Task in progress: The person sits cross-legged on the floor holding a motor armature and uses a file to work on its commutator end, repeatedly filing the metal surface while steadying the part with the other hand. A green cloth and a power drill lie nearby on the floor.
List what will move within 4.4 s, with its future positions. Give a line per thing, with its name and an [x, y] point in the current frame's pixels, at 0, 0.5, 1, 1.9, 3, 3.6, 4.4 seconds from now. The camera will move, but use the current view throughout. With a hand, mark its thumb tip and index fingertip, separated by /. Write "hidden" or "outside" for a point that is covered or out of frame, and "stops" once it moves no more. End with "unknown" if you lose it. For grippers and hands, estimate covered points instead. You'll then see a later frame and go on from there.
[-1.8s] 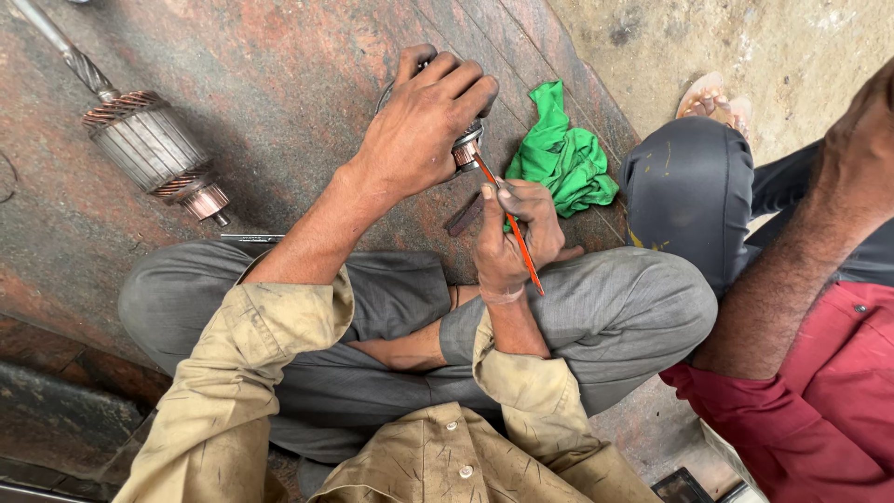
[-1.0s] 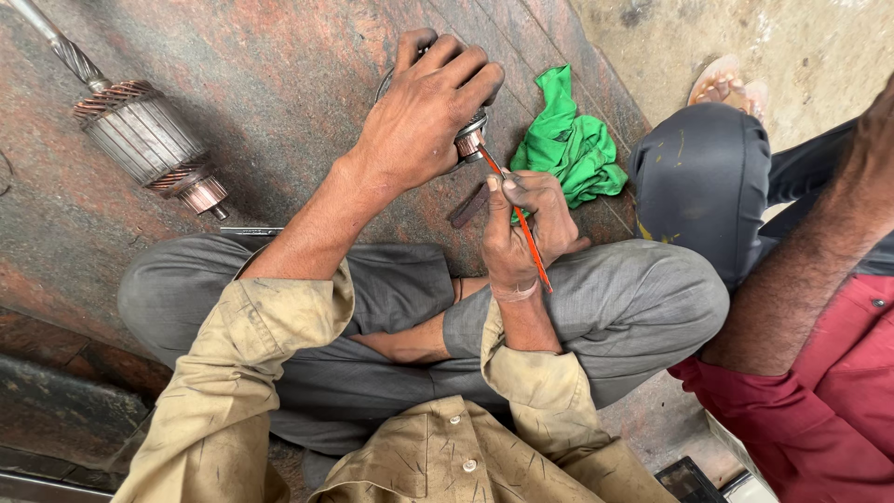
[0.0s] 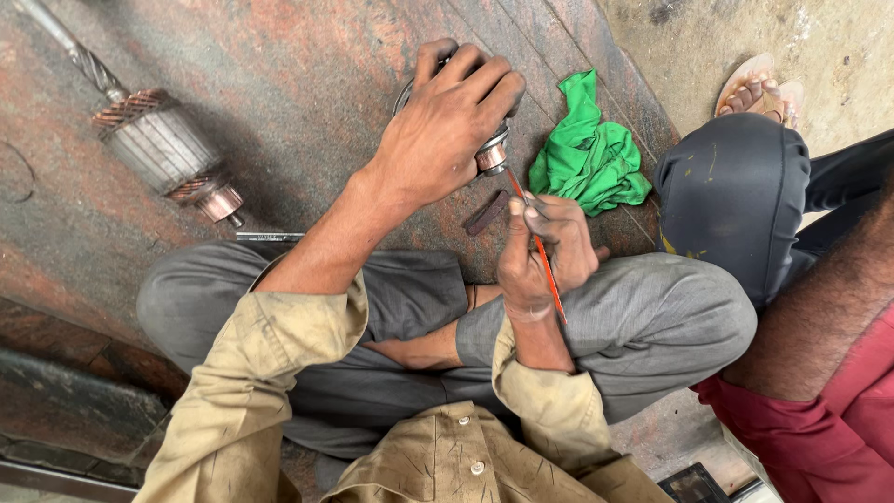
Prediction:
thin orange file blade: [536, 245] [560, 227] [557, 225] [541, 218] [539, 222] [537, 231] [542, 230]
right hand: [516, 200]/[531, 219] [526, 191]/[551, 204] [523, 180]/[548, 201] [514, 174]/[534, 191] [512, 179]/[533, 200] [514, 192]/[532, 206] [513, 191]/[534, 205]

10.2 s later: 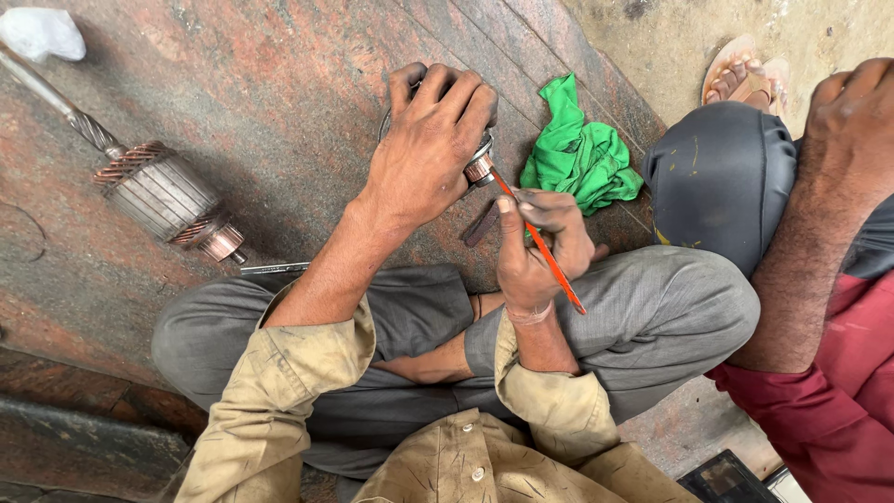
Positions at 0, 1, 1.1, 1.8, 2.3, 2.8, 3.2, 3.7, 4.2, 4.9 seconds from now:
thin orange file blade: [539, 240] [529, 230] [529, 235] [560, 242] [565, 241] [553, 238] [545, 228] [541, 214] [537, 225] [534, 241]
left hand: [468, 145]/[484, 109] [471, 141]/[481, 111] [466, 138]/[483, 103] [464, 144]/[485, 102] [481, 164]/[484, 128] [471, 157]/[480, 117] [464, 149]/[479, 108] [458, 153]/[474, 111] [437, 161]/[487, 112] [461, 146]/[491, 108]
right hand: [505, 197]/[530, 211] [500, 186]/[523, 201] [501, 192]/[522, 207] [524, 194]/[547, 210] [522, 211]/[551, 221] [512, 195]/[538, 214] [503, 190]/[531, 201] [502, 175]/[528, 190] [498, 186]/[524, 199] [497, 198]/[521, 212]

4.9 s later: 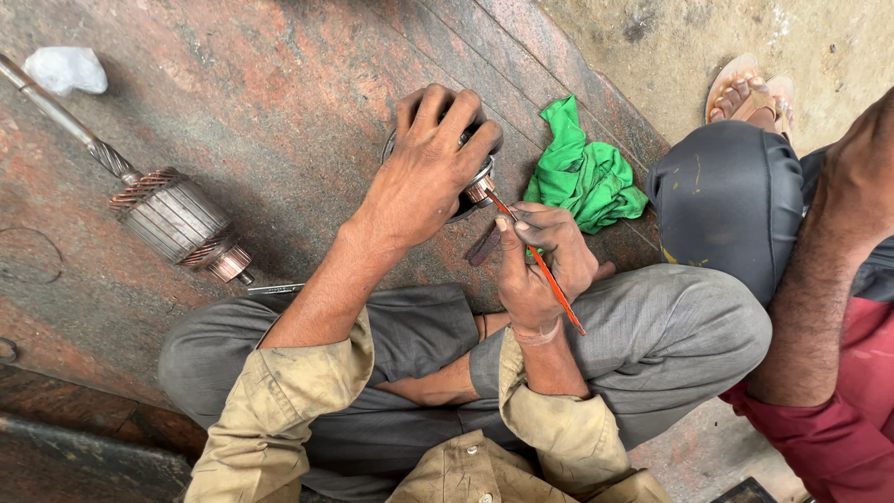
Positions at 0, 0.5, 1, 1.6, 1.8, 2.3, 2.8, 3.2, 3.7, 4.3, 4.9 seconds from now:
thin orange file blade: [536, 260] [527, 268] [536, 260] [523, 265] [516, 267] [540, 258] [529, 245] [532, 254] [535, 239] [528, 247] [534, 246]
right hand: [500, 218]/[523, 231] [503, 221]/[519, 247] [501, 217]/[525, 237] [494, 211]/[507, 236] [492, 219]/[499, 246] [503, 217]/[528, 231] [489, 197]/[516, 218] [495, 205]/[521, 223] [490, 200]/[522, 210] [498, 208]/[521, 218] [496, 206]/[521, 220]

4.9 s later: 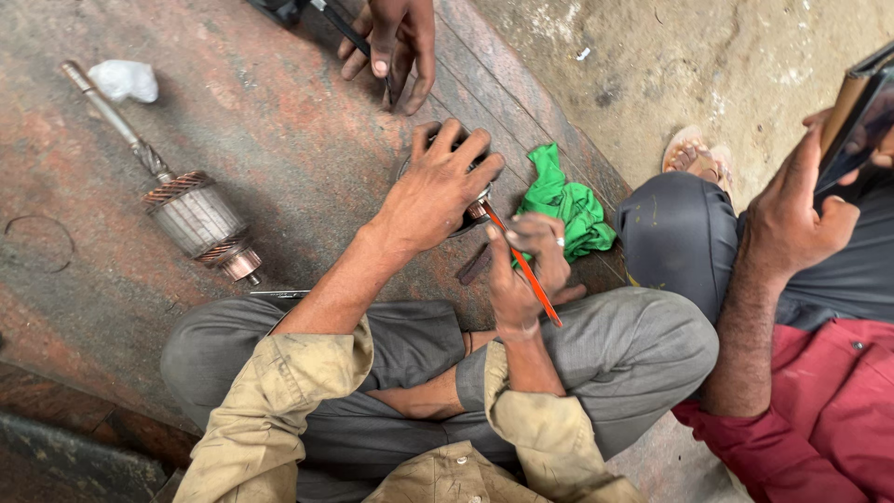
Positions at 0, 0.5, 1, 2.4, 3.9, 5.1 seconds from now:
right hand: [490, 226]/[511, 239] [492, 226]/[513, 238] [489, 230]/[508, 245] [494, 209]/[517, 221] [494, 212]/[515, 222] [485, 214]/[507, 234]

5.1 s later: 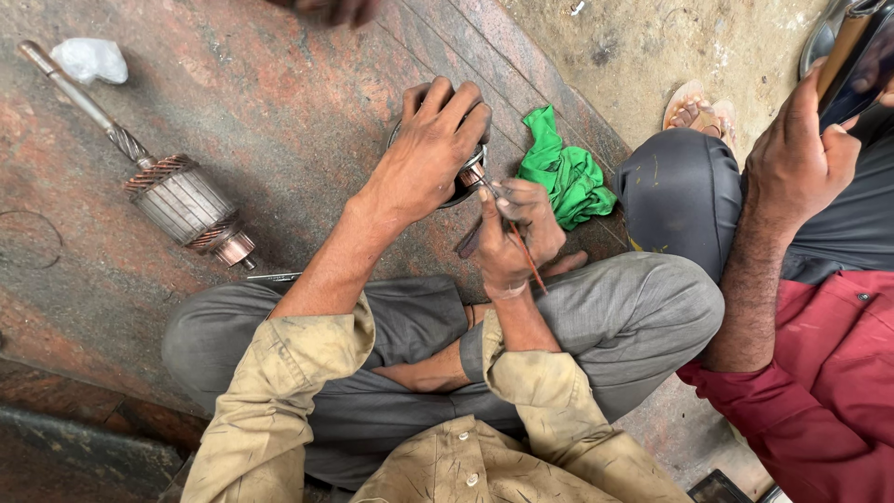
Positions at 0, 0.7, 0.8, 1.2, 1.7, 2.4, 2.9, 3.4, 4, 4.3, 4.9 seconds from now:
thin orange file blade: [513, 231] [504, 236] [507, 240] [537, 231] [523, 236] [525, 237] [518, 234] [520, 230] [521, 226] [520, 229] [525, 248]
left hand: [461, 156]/[480, 116] [457, 156]/[480, 124] [452, 152]/[480, 125] [460, 154]/[484, 117] [468, 167]/[490, 129] [459, 168]/[488, 131] [462, 167]/[492, 127] stops
right hand: [481, 184]/[504, 203] [475, 197]/[495, 209] [482, 202]/[501, 217] [502, 196]/[524, 205] [489, 197]/[511, 214] [490, 196]/[512, 213] [487, 194]/[509, 210] [488, 194]/[511, 209] [491, 192]/[515, 208] [489, 191]/[514, 210] [496, 207]/[517, 225]

